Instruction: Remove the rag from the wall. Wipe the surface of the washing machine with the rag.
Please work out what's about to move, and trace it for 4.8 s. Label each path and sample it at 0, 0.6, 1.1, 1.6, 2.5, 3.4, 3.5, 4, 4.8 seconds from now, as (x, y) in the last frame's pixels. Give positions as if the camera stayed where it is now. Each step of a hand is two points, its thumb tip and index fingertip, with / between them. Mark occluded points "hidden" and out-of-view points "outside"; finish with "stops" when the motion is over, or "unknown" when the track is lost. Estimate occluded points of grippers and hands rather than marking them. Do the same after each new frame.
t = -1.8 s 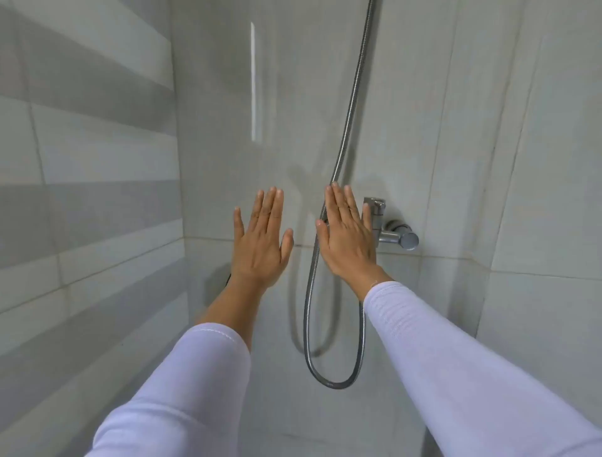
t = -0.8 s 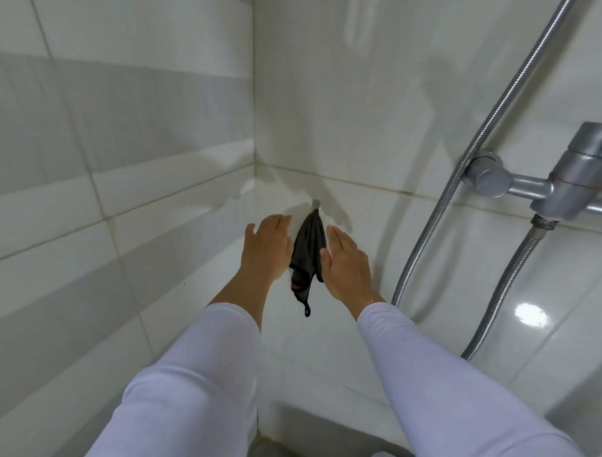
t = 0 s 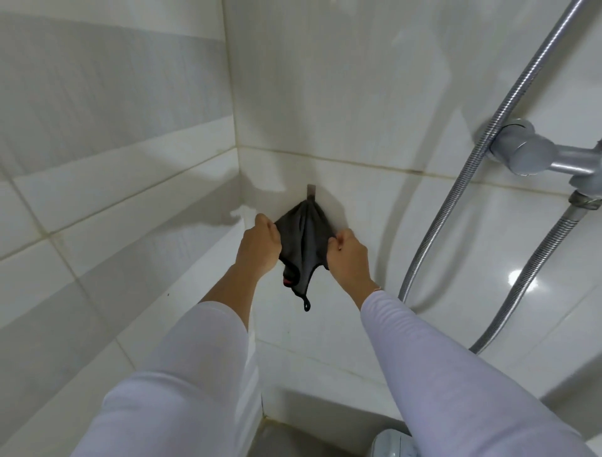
dark gray and red rag: (303, 243) (321, 252) (350, 273) (459, 334) outside outside outside outside outside
left hand: (271, 221)/(269, 228) (315, 202)/(315, 214) (358, 235)/(362, 221) (442, 268)/(446, 266) (526, 456)/(506, 433) outside outside outside outside
right hand: (335, 239)/(332, 243) (328, 212)/(321, 216) (388, 241)/(369, 232) (490, 333)/(465, 325) outside outside outside outside outside/(466, 456)

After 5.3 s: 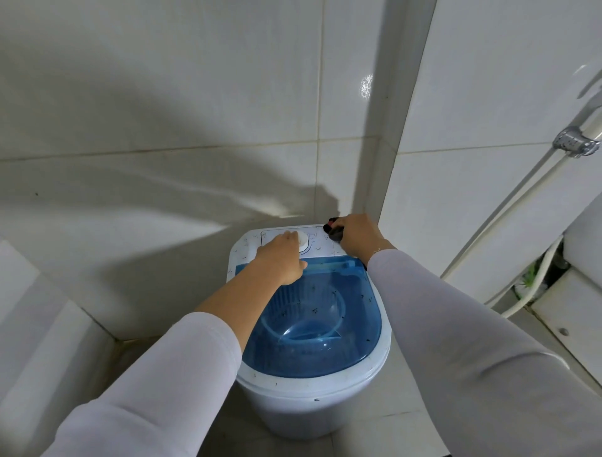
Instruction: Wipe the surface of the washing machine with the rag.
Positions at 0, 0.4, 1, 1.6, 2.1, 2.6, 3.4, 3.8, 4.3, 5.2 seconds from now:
dark gray and red rag: (334, 231) (342, 244) (355, 251) (354, 244) (373, 270) (388, 308) (385, 335) (373, 356) (345, 390) (305, 389)
left hand: (304, 259)/(294, 232) (310, 272)/(288, 237) (313, 268)/(291, 267) (308, 266)/(292, 279) (303, 266)/(291, 276) (310, 276)/(291, 254) (321, 376)/(294, 292) (321, 375)/(292, 293) (314, 369)/(277, 300) (213, 326)/(206, 309)
right hand: (339, 237)/(330, 229) (355, 254)/(338, 245) (373, 247)/(350, 246) (368, 245)/(346, 234) (384, 271)/(363, 261) (399, 308)/(376, 298) (393, 336)/(375, 323) (377, 362)/(372, 352) (354, 399)/(341, 378) (313, 402)/(310, 380)

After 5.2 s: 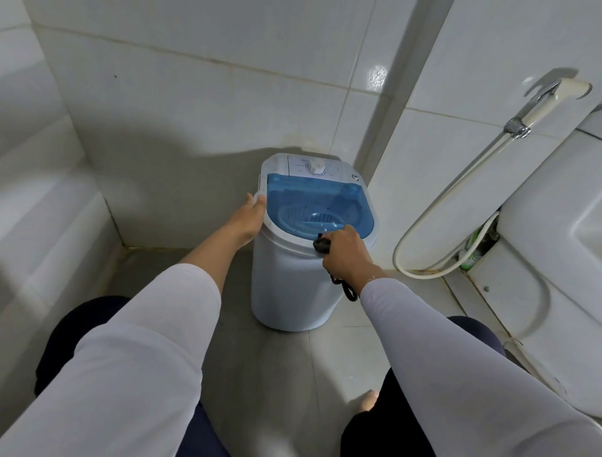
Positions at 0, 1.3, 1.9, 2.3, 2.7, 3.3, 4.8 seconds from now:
dark gray and red rag: (323, 246) (295, 202) (282, 222) (271, 205) (270, 189) (274, 187) (284, 169)
left hand: (263, 195)/(250, 192) (303, 239)/(246, 208) (306, 239)/(269, 215) (301, 243)/(255, 209) (302, 244)/(254, 212) (282, 226)/(253, 186) (280, 228)/(261, 180)
right hand: (329, 250)/(325, 243) (312, 199)/(285, 214) (293, 218)/(276, 234) (282, 201)/(259, 213) (275, 183)/(254, 189) (284, 181)/(258, 189) (294, 169)/(271, 169)

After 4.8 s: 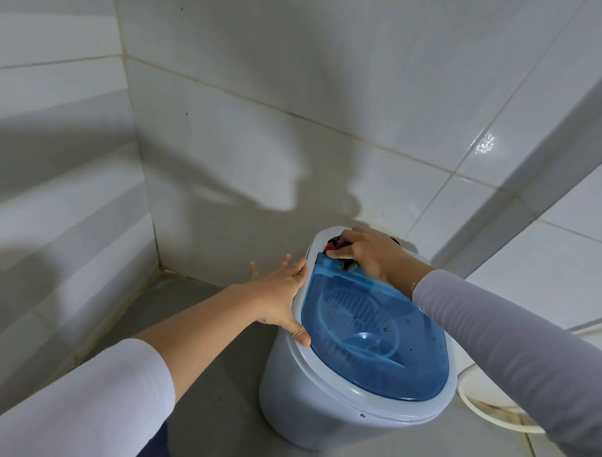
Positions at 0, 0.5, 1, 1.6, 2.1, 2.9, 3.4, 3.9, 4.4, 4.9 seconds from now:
dark gray and red rag: (340, 251) (348, 228) (382, 215) (369, 236) (366, 264) (384, 245) (402, 258) (401, 278) (427, 255) (385, 261)
right hand: (352, 254)/(324, 246) (359, 229)/(336, 221) (389, 214)/(372, 206) (373, 234)/(364, 232) (374, 259)/(355, 258) (398, 241)/(368, 237) (413, 259)/(389, 244) (413, 278)/(390, 270) (438, 241)/(407, 227) (403, 260)/(374, 253)

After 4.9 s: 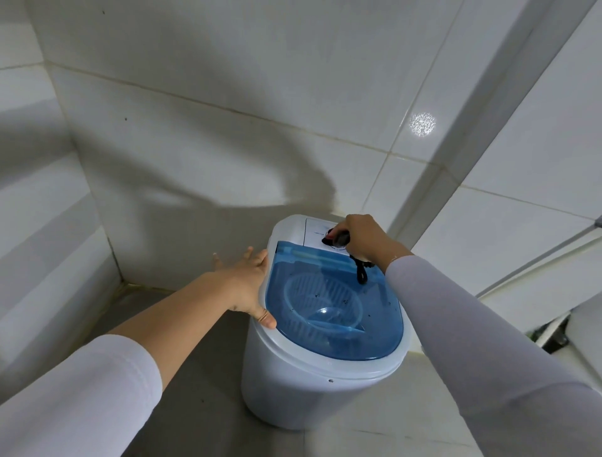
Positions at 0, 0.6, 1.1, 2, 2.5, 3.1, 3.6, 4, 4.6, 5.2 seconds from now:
dark gray and red rag: (340, 240) (310, 225) (275, 251) (298, 253) (325, 258) (372, 268) (384, 269) (281, 260) (297, 266) (355, 278)
left hand: (275, 327)/(269, 250) (278, 323)/(258, 272) (279, 329)/(262, 273) (278, 328)/(262, 273) (277, 327)/(264, 273) (274, 326)/(263, 271) (276, 326)/(262, 271) stops
right hand: (355, 237)/(329, 235) (328, 219)/(307, 217) (275, 263)/(267, 238) (309, 258)/(292, 245) (335, 264)/(320, 248) (383, 277)/(368, 262) (400, 270)/(388, 258) (301, 258)/(278, 247) (303, 272)/(292, 260) (363, 287)/(349, 275)

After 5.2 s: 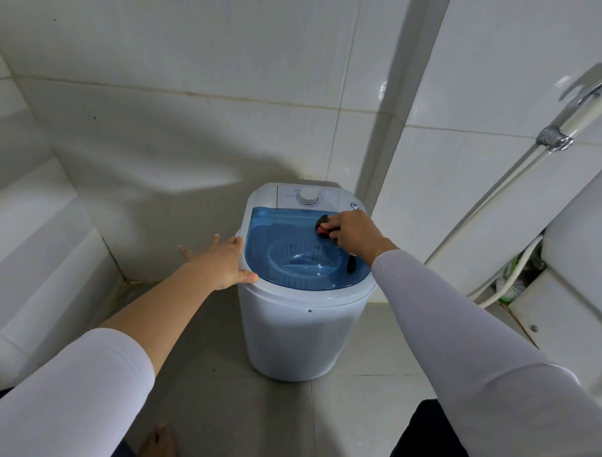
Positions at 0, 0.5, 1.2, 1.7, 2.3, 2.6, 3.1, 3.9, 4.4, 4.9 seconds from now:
dark gray and red rag: (325, 227) (376, 238) (258, 234) (271, 241) (334, 243) (350, 244) (366, 248) (250, 251) (275, 254) (328, 257)
right hand: (333, 233)/(321, 226) (385, 242)/(371, 237) (261, 231)/(254, 224) (280, 245)/(266, 240) (344, 249)/(328, 244) (362, 252)/(344, 246) (376, 255)/(361, 249) (252, 249)/(241, 244) (281, 254)/(270, 251) (337, 260)/(324, 260)

